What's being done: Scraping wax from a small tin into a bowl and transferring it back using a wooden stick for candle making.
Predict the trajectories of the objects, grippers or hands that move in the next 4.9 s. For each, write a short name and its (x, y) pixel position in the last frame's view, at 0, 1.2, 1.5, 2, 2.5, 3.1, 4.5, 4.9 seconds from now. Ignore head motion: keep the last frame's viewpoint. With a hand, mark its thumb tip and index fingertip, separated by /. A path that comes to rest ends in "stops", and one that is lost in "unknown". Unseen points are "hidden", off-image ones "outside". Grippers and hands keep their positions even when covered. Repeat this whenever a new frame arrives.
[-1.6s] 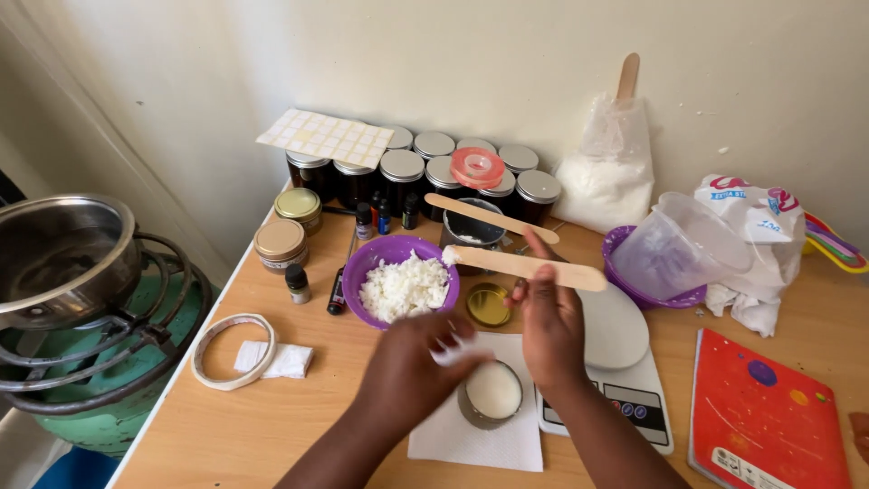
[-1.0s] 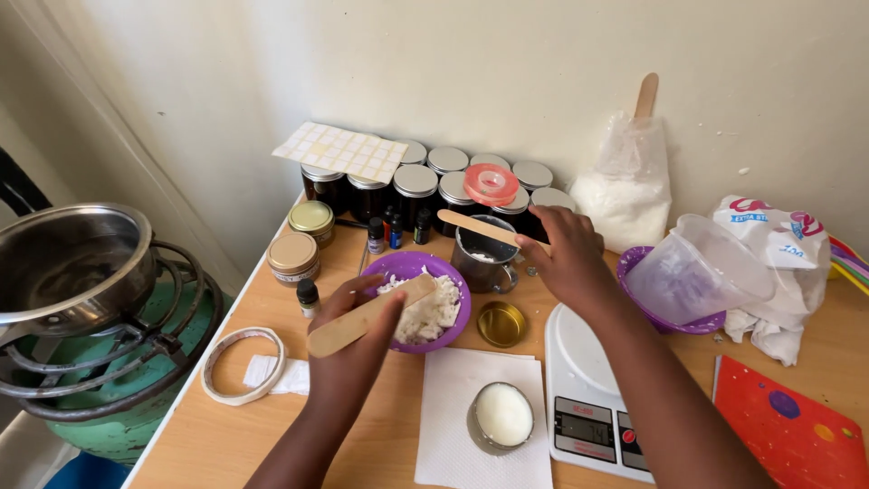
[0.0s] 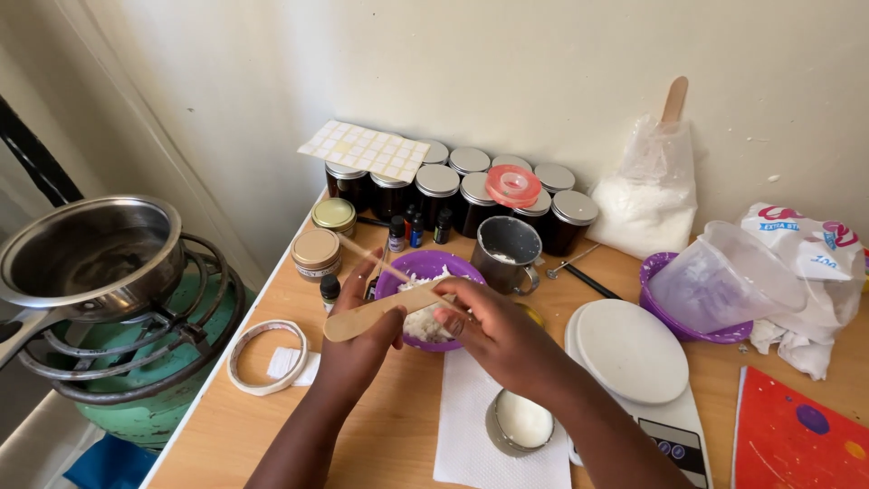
wooden stick with waxy tip: (390, 307) (391, 316) (392, 316) (396, 315) (397, 316) (389, 318) (348, 320) (334, 310)
clean wooden stick: (401, 276) (412, 280) (431, 289) (487, 261) (484, 240) (508, 255) (439, 316) (458, 315)
left hand: (399, 314)/(380, 250) (410, 316)/(403, 270) (417, 316)/(409, 275) (416, 315)/(398, 259) (422, 319)/(403, 260) (392, 291)/(368, 264) (308, 289)/(335, 293) (287, 283)/(315, 288)
right hand: (447, 313)/(430, 293) (443, 313)/(435, 286) (471, 323)/(456, 291) (526, 262)/(485, 279) (501, 296)/(476, 263) (517, 298)/(515, 298) (480, 391)/(455, 321) (489, 380)/(468, 314)

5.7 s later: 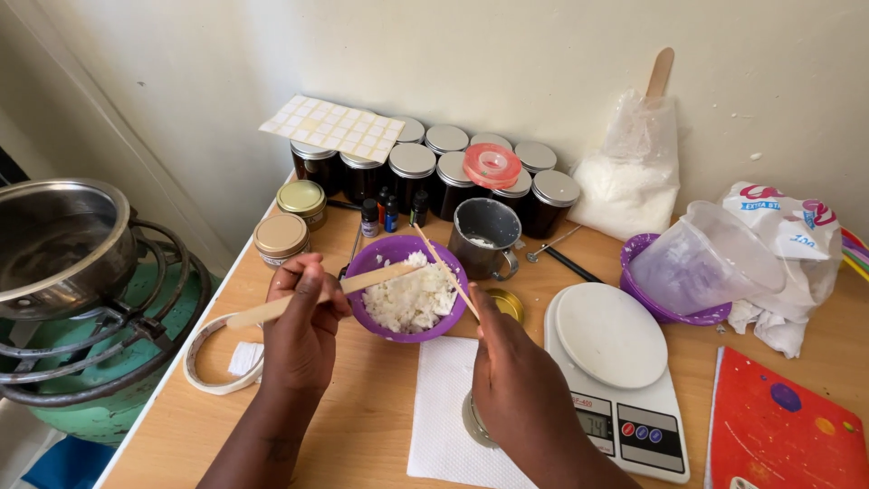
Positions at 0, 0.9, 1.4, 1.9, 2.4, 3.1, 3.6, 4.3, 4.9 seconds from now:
wooden stick with waxy tip: (323, 295) (344, 295) (331, 298) (324, 301) (348, 317) (341, 301) (327, 303) (327, 307) (402, 316)
clean wooden stick: (452, 281) (411, 305) (441, 298) (442, 294) (453, 304) (474, 316) (492, 292) (502, 234) (491, 228)
left hand: (314, 267)/(317, 261) (282, 271)/(337, 274) (268, 275)/(322, 286) (263, 272)/(315, 293) (324, 278)/(360, 311) (321, 274)/(357, 289) (310, 267)/(331, 277) (326, 281)/(331, 295) (414, 366)/(377, 296)
right hand: (483, 347)/(474, 286) (443, 364)/(438, 320) (466, 350)/(455, 315) (476, 347)/(466, 334) (467, 335)/(481, 324) (501, 341)/(524, 377) (532, 305)/(544, 366) (509, 259)/(512, 258) (392, 418)/(371, 376)

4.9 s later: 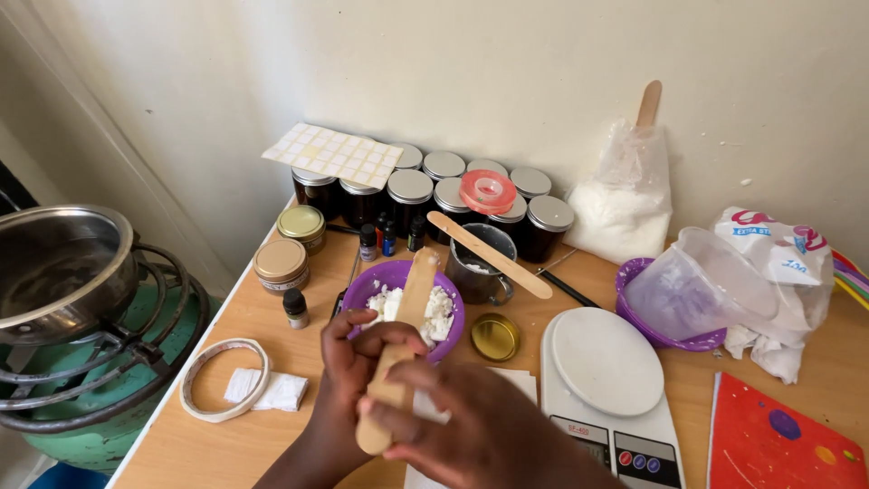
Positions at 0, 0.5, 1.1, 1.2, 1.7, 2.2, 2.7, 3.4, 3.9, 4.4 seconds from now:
wooden stick with waxy tip: (399, 346) (569, 334) (582, 358) (572, 355) (570, 356) (541, 367) (575, 358) (548, 368) (547, 377) (581, 359)
left hand: (411, 397)/(375, 326) (407, 381)/(392, 339) outside/(483, 391) outside/(484, 389) outside/(481, 382) outside/(481, 382) outside/(488, 386) outside/(486, 389) outside/(487, 389) outside/(490, 401)
right hand: (389, 449)/(368, 407) (651, 350)/(609, 337) (628, 296)/(613, 288) (611, 295)/(595, 286) (615, 296)/(605, 297) (574, 305)/(559, 302) (604, 319)/(603, 286) (575, 310)/(563, 299) (581, 318)/(568, 308) (611, 328)/(610, 312)

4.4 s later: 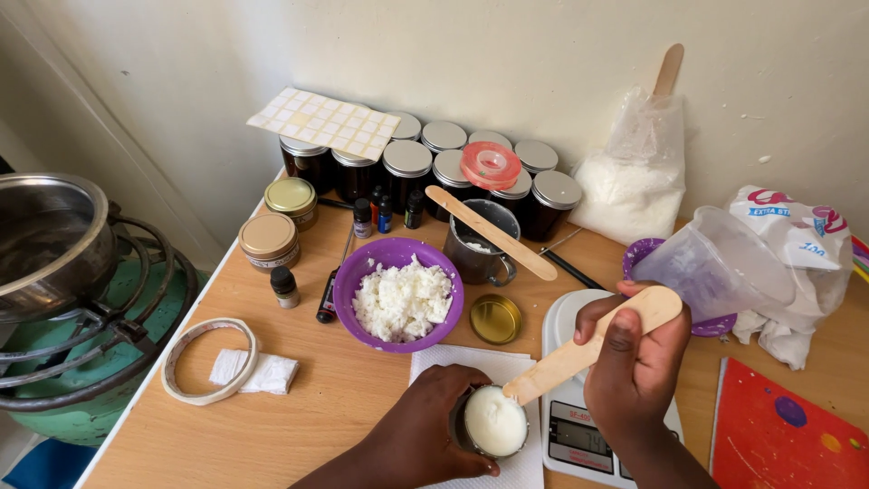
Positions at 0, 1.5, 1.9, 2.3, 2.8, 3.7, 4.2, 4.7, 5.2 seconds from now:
wooden stick with waxy tip: (591, 345) (591, 344) (572, 342) (567, 359) (596, 373) (606, 369) (556, 369) (626, 387) (579, 369)
left hand: (494, 480)/(490, 384) (496, 479)/(490, 386) (496, 482)/(491, 385) (494, 485)/(491, 384) (474, 472)/(498, 366) (484, 474)/(492, 386) stops
right hand: (626, 313)/(625, 295) (626, 303)/(618, 284) (609, 293)/(598, 280) (613, 314)/(602, 304) (650, 340)/(645, 327) (651, 349)/(663, 337) (601, 336)/(596, 327) (661, 370)/(681, 357) (623, 341)/(622, 331)

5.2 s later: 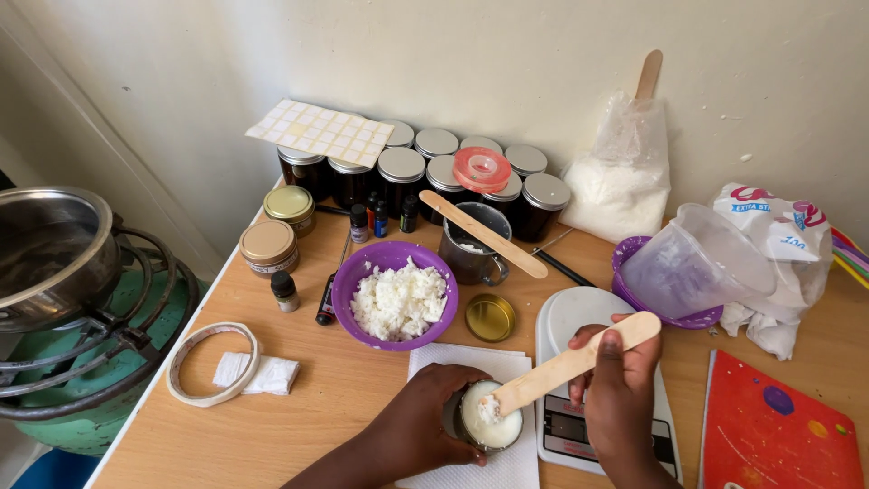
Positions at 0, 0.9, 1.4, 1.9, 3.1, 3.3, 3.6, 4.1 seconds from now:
wooden stick with waxy tip: (572, 364) (594, 364) (557, 365) (599, 368) (558, 363) (561, 361) (602, 360) (573, 361)
right hand: (612, 335)/(612, 326) (632, 339)/(638, 332) (595, 333)/(590, 325) (642, 340)/(640, 331) (595, 328)/(582, 318) (589, 333)/(569, 330) (619, 343)/(605, 335) (591, 342)/(582, 336)

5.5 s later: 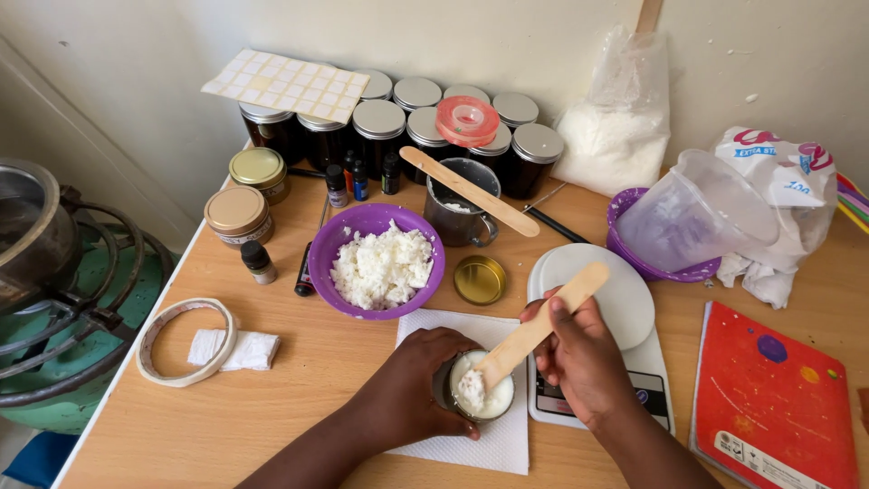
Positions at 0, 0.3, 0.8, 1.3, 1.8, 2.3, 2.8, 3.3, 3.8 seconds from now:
wooden stick with waxy tip: (540, 327) (585, 314) (604, 323) (576, 314) (586, 314) (600, 311) (561, 318) (613, 318) (574, 312)
left hand: (475, 445)/(478, 356) (474, 443)/(480, 355) (477, 441)/(482, 356) (478, 439)/(481, 355) (470, 434)/(483, 355) (486, 431)/(487, 349) stops
right hand: (556, 299)/(549, 301) (599, 299)/(591, 293) (602, 319)/(601, 308) (583, 301)/(580, 298) (600, 297)/(592, 291) (605, 299)/(602, 295) (577, 291)/(571, 295) (611, 312)/(612, 304) (586, 294)/(581, 293)

